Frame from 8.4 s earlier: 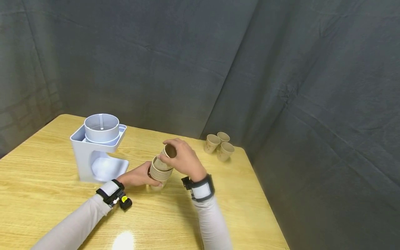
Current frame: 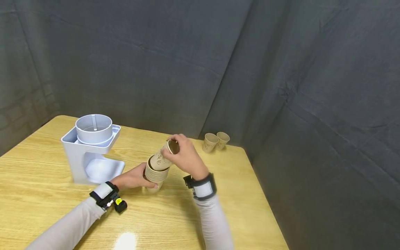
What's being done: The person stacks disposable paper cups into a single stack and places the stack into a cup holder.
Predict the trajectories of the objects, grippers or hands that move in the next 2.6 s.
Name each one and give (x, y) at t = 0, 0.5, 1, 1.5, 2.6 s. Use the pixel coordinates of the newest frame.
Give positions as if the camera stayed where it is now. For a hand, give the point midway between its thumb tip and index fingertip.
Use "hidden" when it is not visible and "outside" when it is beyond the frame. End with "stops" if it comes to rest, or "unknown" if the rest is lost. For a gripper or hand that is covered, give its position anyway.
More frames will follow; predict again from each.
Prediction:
brown paper cup: hidden (163, 155) (158, 160) (155, 164) (159, 165)

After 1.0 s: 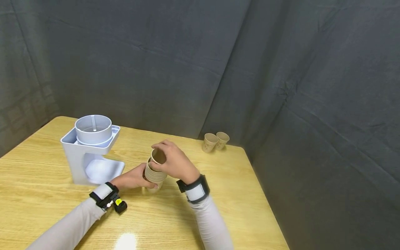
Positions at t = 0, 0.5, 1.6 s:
right hand: (151, 156) (149, 161) (184, 142)

